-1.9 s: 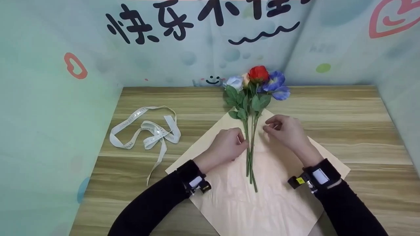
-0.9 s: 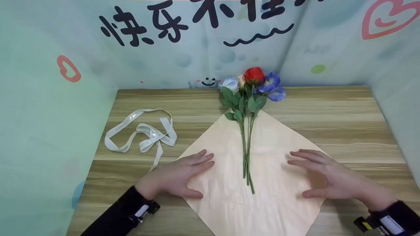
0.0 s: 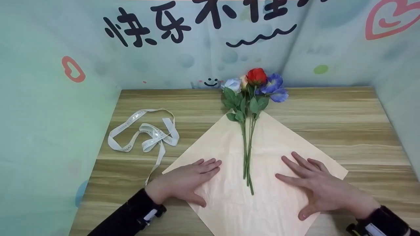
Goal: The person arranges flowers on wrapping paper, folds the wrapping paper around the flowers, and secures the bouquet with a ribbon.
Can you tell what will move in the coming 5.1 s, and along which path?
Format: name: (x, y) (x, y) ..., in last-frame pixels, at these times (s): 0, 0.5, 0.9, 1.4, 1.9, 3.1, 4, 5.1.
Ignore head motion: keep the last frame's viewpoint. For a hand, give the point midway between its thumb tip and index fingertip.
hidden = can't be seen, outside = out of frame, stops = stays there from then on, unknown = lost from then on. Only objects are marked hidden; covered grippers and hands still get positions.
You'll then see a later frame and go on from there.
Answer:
left hand: (211, 182) (211, 182) (211, 180) (212, 179) (209, 177) (211, 170) (201, 173) (198, 173)
right hand: (287, 193) (287, 192) (287, 189) (288, 187) (289, 188) (297, 188) (306, 180) (307, 183)

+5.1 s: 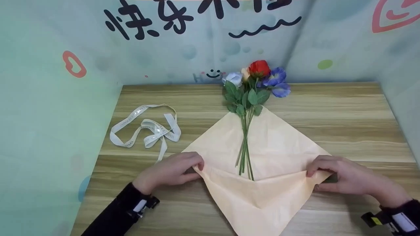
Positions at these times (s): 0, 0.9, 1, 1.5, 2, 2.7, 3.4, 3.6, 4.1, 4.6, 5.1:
peach and green wrapping paper: (256, 169) (259, 156) (259, 155) (258, 157) (255, 157) (254, 155) (255, 157) stops
left hand: (200, 169) (194, 162) (195, 167) (192, 175) (186, 177) (181, 168) (181, 167) (182, 168) (181, 170) (182, 170) (209, 154)
right hand: (311, 178) (325, 175) (326, 177) (326, 185) (323, 176) (330, 183) (332, 185) (336, 186) (338, 191) (337, 190) (293, 153)

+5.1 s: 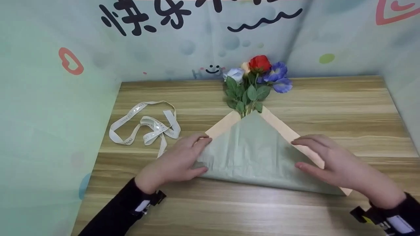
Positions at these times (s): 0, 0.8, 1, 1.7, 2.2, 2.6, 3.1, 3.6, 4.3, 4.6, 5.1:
left hand: (208, 151) (238, 167) (243, 176) (237, 170) (243, 177) (247, 191) (238, 189) (199, 184) (177, 181) (178, 183) (190, 179)
right hand: (293, 150) (256, 164) (256, 167) (260, 167) (258, 172) (258, 173) (277, 189) (316, 193) (339, 196) (338, 190) (311, 177)

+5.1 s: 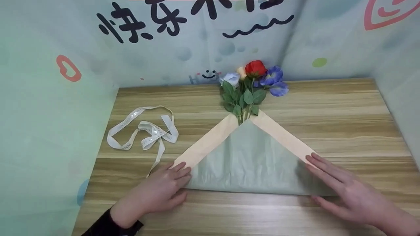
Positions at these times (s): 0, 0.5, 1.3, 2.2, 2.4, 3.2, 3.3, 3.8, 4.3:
left hand: (188, 183) (238, 194) (197, 195) (178, 186) (178, 173) (175, 171) (175, 170) (176, 171) (180, 173)
right hand: (307, 179) (257, 194) (313, 198) (328, 186) (304, 173) (236, 168) stops

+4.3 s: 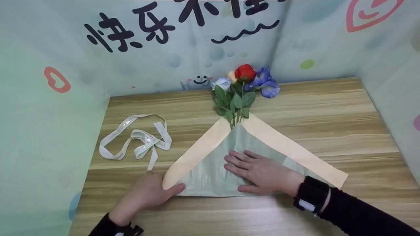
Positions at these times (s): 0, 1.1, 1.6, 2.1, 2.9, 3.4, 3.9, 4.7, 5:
peach and green wrapping paper: (246, 163) (259, 162) (263, 163) stops
left hand: (174, 181) (225, 168) (234, 180) (236, 180) (250, 188) (250, 176) (255, 178) (256, 181) (248, 171)

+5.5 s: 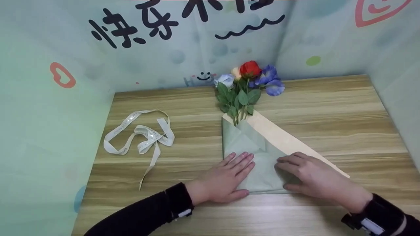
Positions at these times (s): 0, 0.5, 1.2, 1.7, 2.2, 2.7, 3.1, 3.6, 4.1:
left hand: (251, 172) (257, 176) (258, 181) (243, 179) (229, 156) (226, 131) (230, 128) stops
right hand: (279, 172) (280, 172) (270, 185) (266, 193) (265, 191) (264, 192) (264, 191) (236, 173) (221, 183)

